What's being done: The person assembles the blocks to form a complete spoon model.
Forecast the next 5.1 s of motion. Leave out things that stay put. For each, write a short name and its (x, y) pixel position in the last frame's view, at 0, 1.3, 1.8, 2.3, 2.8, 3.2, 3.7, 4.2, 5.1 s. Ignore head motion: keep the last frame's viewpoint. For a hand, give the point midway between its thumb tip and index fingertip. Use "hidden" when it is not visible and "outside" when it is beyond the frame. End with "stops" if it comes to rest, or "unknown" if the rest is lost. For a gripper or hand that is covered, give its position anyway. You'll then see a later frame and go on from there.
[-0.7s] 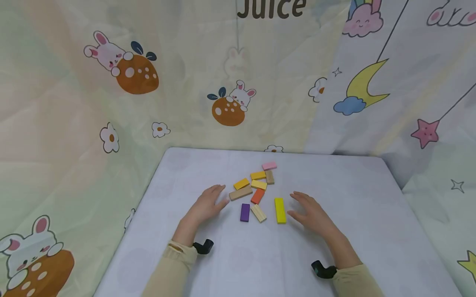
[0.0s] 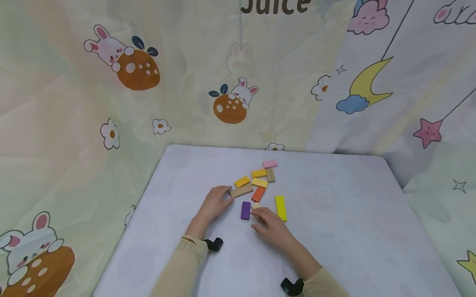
orange-yellow block: (242, 181) (242, 181) (242, 180) (241, 181) (242, 181) (240, 180) (238, 179) (238, 179) (241, 197)
long tan wooden block: (242, 191) (242, 191) (242, 191) (243, 189) (241, 195) (241, 196) (241, 197) (240, 201) (240, 219)
purple block: (245, 210) (245, 210) (259, 198) (259, 198) (259, 198) (259, 198) (259, 192) stops
pale cream wooden block: (256, 207) (259, 197) (271, 196) stops
left hand: (234, 194) (239, 182) (239, 182) (238, 182) (238, 182) (237, 181) (234, 180) (234, 181) (237, 198)
right hand: (252, 221) (232, 224) (245, 209) (232, 202) (236, 211) (240, 207) (241, 198) (240, 202) (239, 221)

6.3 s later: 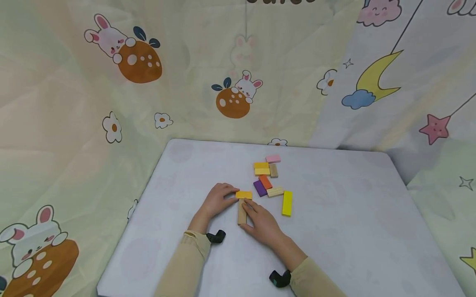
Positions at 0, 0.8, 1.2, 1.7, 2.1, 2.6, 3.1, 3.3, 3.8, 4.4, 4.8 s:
right hand: (242, 216) (243, 216) (243, 216) (242, 216) (242, 215) (243, 215) (256, 206) (261, 203) (267, 194) (263, 195) (259, 190)

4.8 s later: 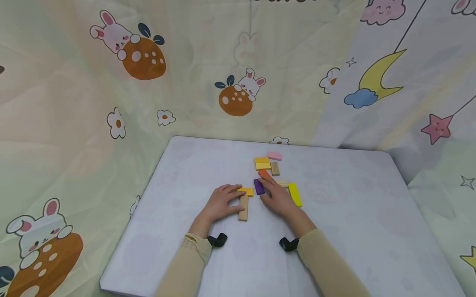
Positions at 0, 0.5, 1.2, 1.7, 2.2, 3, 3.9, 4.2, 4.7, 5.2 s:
purple block: (259, 186) (259, 187) (259, 187) (258, 188) (250, 210) (243, 231) stops
right hand: (261, 187) (259, 188) (259, 188) (259, 190) (250, 213) (241, 234) stops

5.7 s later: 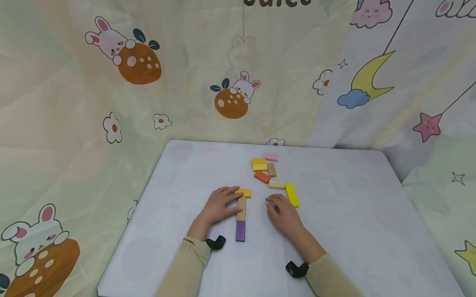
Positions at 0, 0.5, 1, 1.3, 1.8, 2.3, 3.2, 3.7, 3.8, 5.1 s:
pale cream wooden block: (277, 185) (277, 185) (276, 183) (276, 182) (275, 183) (276, 184) (244, 223) (238, 245) (238, 246) (240, 251)
long bright yellow block: (292, 195) (296, 189) (298, 184) stops
right hand: (267, 204) (282, 194) (281, 184) (279, 184) (279, 184) (279, 185) (246, 227) (239, 248) (239, 249) (238, 257)

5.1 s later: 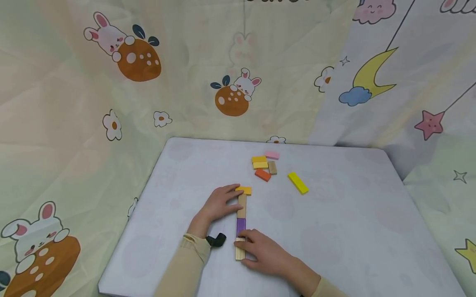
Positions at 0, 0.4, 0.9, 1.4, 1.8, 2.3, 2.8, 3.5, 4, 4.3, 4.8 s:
orange-yellow block: (244, 191) (246, 186) (246, 179) stops
long tan wooden block: (242, 206) (244, 201) (244, 194) stops
purple block: (241, 226) (243, 221) (243, 213) stops
pale cream wooden block: (240, 249) (241, 242) (242, 232) stops
left hand: (244, 200) (246, 195) (246, 188) unknown
right hand: (238, 255) (239, 246) (241, 236) (242, 236) (242, 236) (242, 236) (251, 221) (302, 184) stops

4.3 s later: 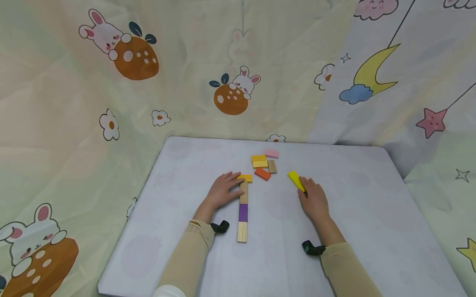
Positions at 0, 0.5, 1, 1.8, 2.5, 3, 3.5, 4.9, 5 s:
long bright yellow block: (297, 181) (296, 181) (271, 180) (251, 169) (247, 170) stops
right hand: (303, 185) (303, 184) (277, 181) (257, 170) (251, 170) (250, 170) (250, 170) (273, 181) (273, 180)

